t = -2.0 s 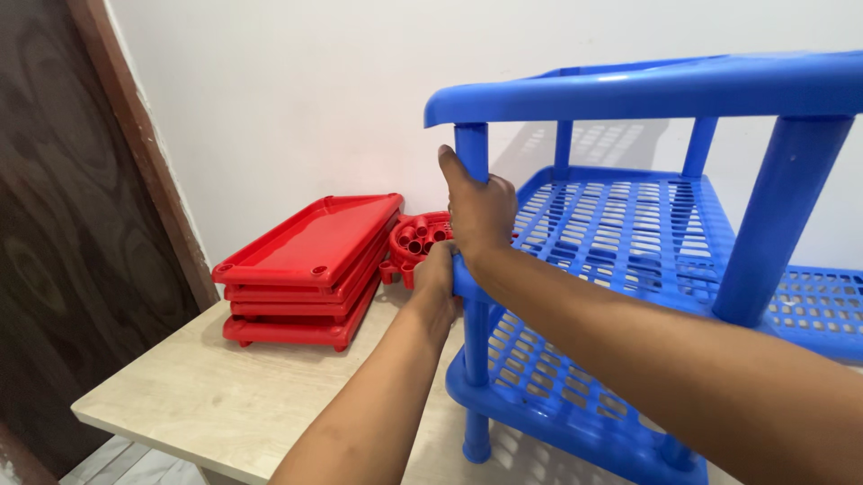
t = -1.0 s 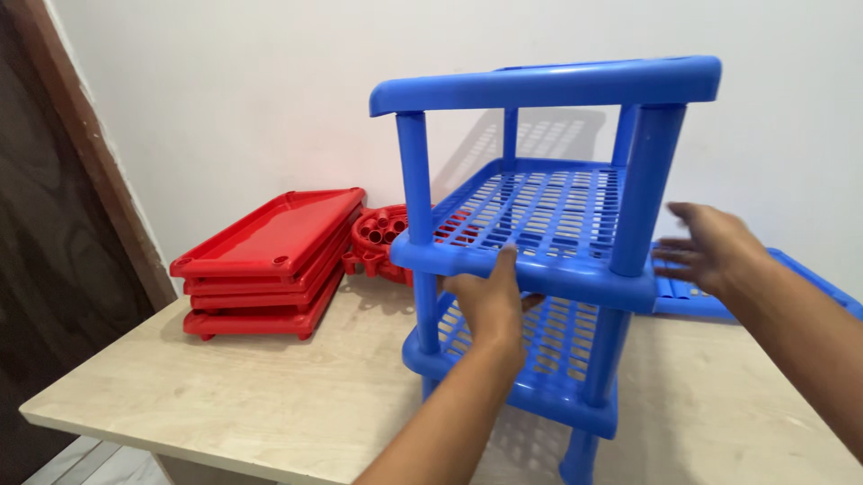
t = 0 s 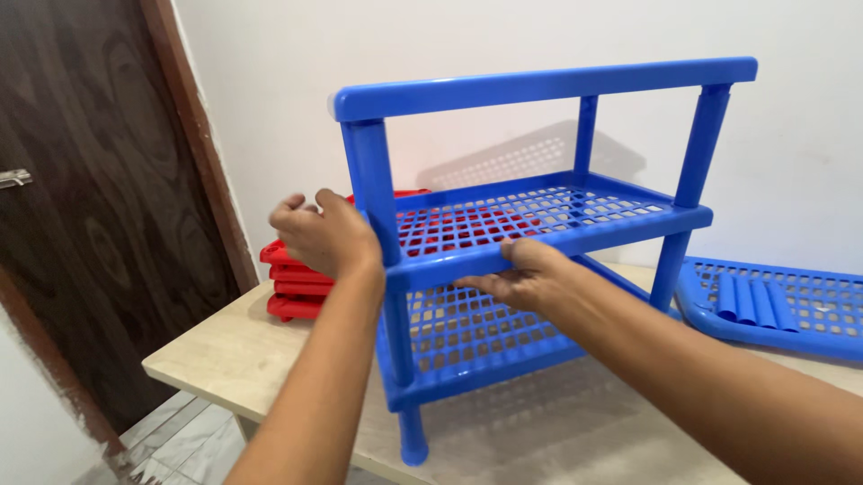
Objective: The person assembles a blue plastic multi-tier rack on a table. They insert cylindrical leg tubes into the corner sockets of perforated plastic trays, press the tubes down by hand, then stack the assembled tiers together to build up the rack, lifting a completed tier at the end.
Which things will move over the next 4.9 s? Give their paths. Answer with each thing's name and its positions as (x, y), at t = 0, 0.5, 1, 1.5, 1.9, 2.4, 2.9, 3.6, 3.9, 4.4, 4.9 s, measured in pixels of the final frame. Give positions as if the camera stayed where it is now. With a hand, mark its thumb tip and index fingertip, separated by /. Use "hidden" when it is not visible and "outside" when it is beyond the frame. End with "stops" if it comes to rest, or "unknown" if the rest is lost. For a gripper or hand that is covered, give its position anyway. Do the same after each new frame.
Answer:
blue three-tier plastic rack: (519, 242) (509, 233) (527, 260) stops
blue perforated tray: (802, 307) (802, 307) (802, 307) (802, 307) (802, 307) (802, 307) (802, 307) (802, 307) (802, 307) (802, 307) outside
blue leg tube: (782, 306) (782, 306) (782, 306) (782, 306) (786, 317) (789, 317) (787, 304) (681, 372) (680, 365) (792, 337) outside
blue leg tube: (763, 303) (763, 303) (763, 303) (763, 303) (763, 303) (772, 313) (759, 311) (655, 374) (645, 372) (663, 366) (663, 350)
blue leg tube: (744, 300) (744, 300) (744, 300) (744, 300) (756, 306) (744, 316) (732, 313) (644, 366) (633, 366) (643, 364) (654, 362)
blue leg tube: (727, 296) (727, 296) (727, 296) (727, 296) (743, 292) (727, 305) (712, 302) (630, 361) (630, 370) (630, 385) (636, 359)
left hand: (320, 194)/(298, 201) (501, 207)/(484, 196) (719, 319)/(701, 301) (769, 369)/(760, 351) (744, 311)/(722, 291) (761, 310)/(702, 305) (754, 317)/(712, 310) (667, 383)/(617, 358) (659, 384)/(616, 354) (677, 362)/(647, 337) (763, 369)/(765, 344)
right hand: (501, 245)/(478, 247) (504, 259)/(481, 269) (745, 338)/(731, 349) (832, 355)/(828, 353) (769, 317)/(775, 327) (762, 311)/(760, 325) (760, 311)/(743, 317) (664, 382)/(659, 383) (660, 377)/(658, 379) (771, 356)/(785, 342) outside

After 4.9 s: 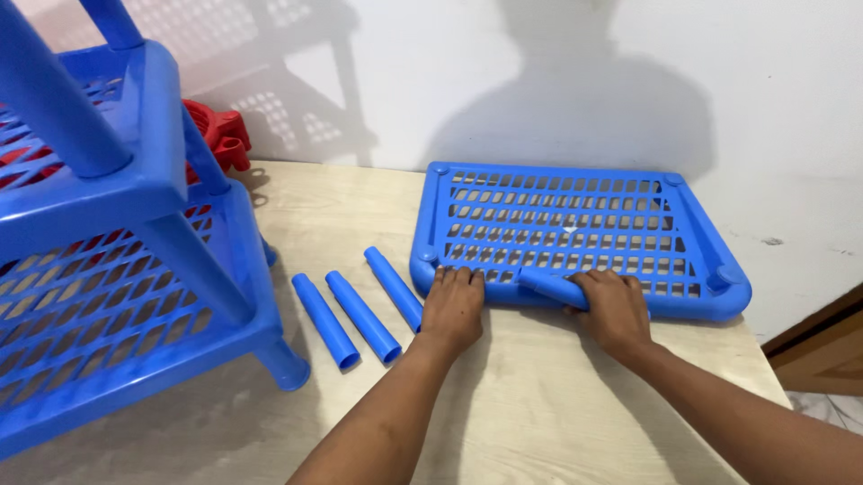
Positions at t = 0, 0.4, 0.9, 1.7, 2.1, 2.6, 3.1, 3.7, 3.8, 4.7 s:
blue perforated tray: (573, 236) (571, 230) (648, 115) (562, 318) (548, 344) (552, 367) (568, 366) (569, 374) (570, 373) (571, 362)
blue leg tube: (566, 291) (586, 292) (714, 328) (724, 403) (714, 454) (638, 397) (483, 419) (432, 427) (428, 428) (425, 471)
left hand: (468, 306)/(478, 273) (477, 291)/(487, 275) (533, 190)/(522, 157) (443, 375)/(440, 376) (417, 381)/(415, 380) (448, 474)/(417, 428) outside/(381, 443) outside/(376, 436) outside/(378, 442) outside/(404, 449)
right hand: (567, 310)/(570, 283) (602, 308)/(585, 272) (698, 311)/(713, 322) (696, 419)/(709, 422) (681, 471)/(698, 478) (637, 420)/(639, 383) outside/(478, 420) outside/(397, 467) outside/(392, 466) outside/(454, 423)

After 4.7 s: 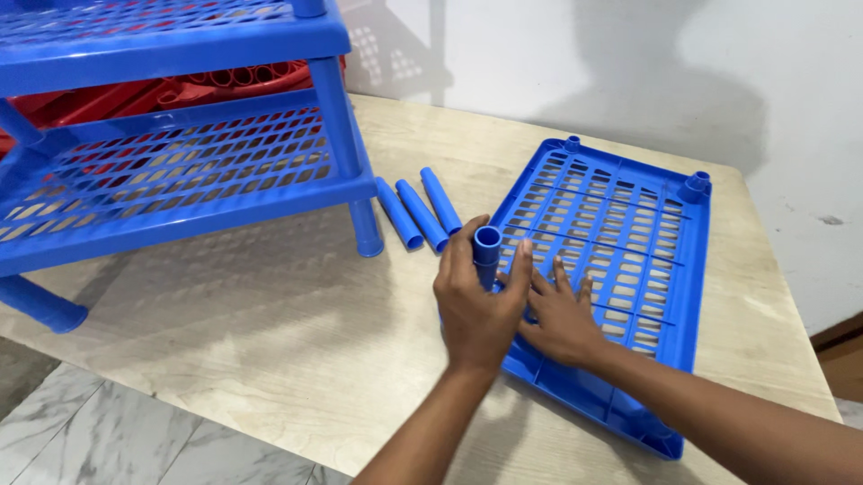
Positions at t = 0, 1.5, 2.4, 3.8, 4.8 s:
blue perforated tray: (603, 269) (596, 264) (586, 274) (594, 274) (588, 253)
blue leg tube: (485, 276) (478, 275) (470, 279) (460, 275) (460, 279)
left hand: (526, 247)/(484, 223) (482, 230)/(487, 264) (503, 268)/(481, 279) (485, 253)/(482, 276) (493, 299)/(462, 258)
right hand: (506, 324)/(502, 280) (499, 349)/(513, 285) (498, 343)/(510, 279) (478, 342)/(502, 285) (453, 244)/(444, 217)

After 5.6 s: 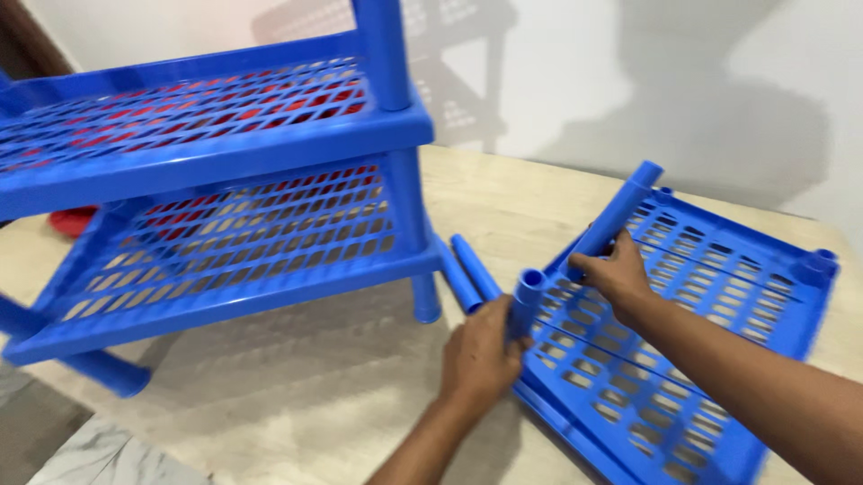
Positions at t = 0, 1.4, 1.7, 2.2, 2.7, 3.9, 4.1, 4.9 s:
blue perforated tray: (674, 330) (689, 293) (689, 286) (691, 301) (744, 372) (716, 369) (707, 354) (697, 358)
blue leg tube: (523, 313) (524, 233) stops
blue leg tube: (614, 220) (687, 383) (671, 373) (631, 387) (539, 398) (538, 394) (537, 388) (526, 379)
left hand: (523, 339)/(509, 298) (665, 466)/(607, 341) (659, 453)/(597, 339) (628, 466)/(592, 350) (583, 418)/(583, 373) (588, 366)/(576, 380) (593, 379)/(551, 372) (579, 403)/(557, 397)
right hand: (572, 259)/(592, 237) (683, 432)/(647, 393) (665, 428)/(644, 387) (719, 427)/(696, 412) outside/(604, 447) (603, 437)/(594, 367) (591, 446)/(592, 371) (589, 447)/(583, 370)

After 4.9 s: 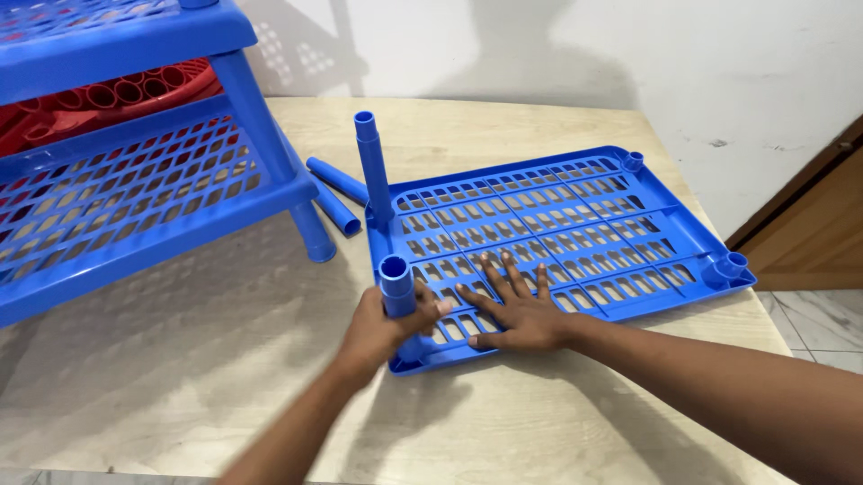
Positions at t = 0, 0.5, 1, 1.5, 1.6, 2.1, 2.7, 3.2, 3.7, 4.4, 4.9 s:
blue perforated tray: (539, 252) (540, 249) (546, 248) (550, 251) (549, 252) (554, 252) (548, 262) (545, 257) (544, 263) (542, 264) (522, 258)
blue leg tube: (401, 303) (403, 300) (402, 302) (402, 303) (399, 303) (401, 301) (395, 307) (410, 322) (410, 314) (403, 318) (403, 123)
left hand: (446, 309)/(431, 311) (422, 274)/(423, 295) (447, 306)/(435, 314) (428, 267)/(418, 296) (414, 268)/(415, 295) (449, 299)/(436, 310) (415, 265)/(397, 296) (433, 310)/(406, 316) (432, 266)/(377, 293) (430, 313)/(397, 314) (331, 303)/(325, 290)
right hand: (471, 347)/(460, 288) (474, 348)/(462, 289) (470, 347)/(460, 287) (473, 354)/(463, 294) (471, 353)/(462, 294) (470, 349)/(463, 290) (464, 357)/(455, 300) (465, 361)/(456, 302) (496, 358)/(475, 303) (495, 354)/(474, 308) (446, 223)/(435, 203)

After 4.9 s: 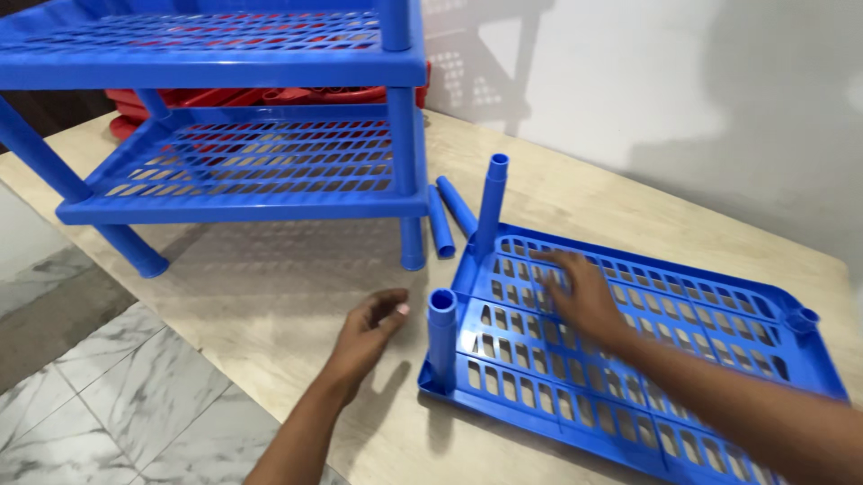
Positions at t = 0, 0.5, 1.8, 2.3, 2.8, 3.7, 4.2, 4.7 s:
blue perforated tray: (634, 350) (634, 350) (683, 326) (649, 291) (609, 288) (610, 294) (611, 298) (621, 312)
blue leg tube: (457, 207) (460, 209) (668, 355) (611, 286) (636, 316) (636, 409) (623, 416) (611, 415)
left hand: (406, 307)/(408, 292) (435, 335)/(428, 343) (478, 319)/(482, 328) (535, 364)/(543, 358) (556, 389)/(532, 358) (591, 472)/(567, 418) (601, 482)/(547, 366) outside/(558, 356)
right hand: (543, 280)/(541, 256) (470, 218)/(481, 198) (682, 402)/(667, 354) (607, 317)/(618, 296) (616, 351)/(629, 329) (601, 423)/(590, 385) (599, 445)/(583, 403) (600, 448)/(592, 386)

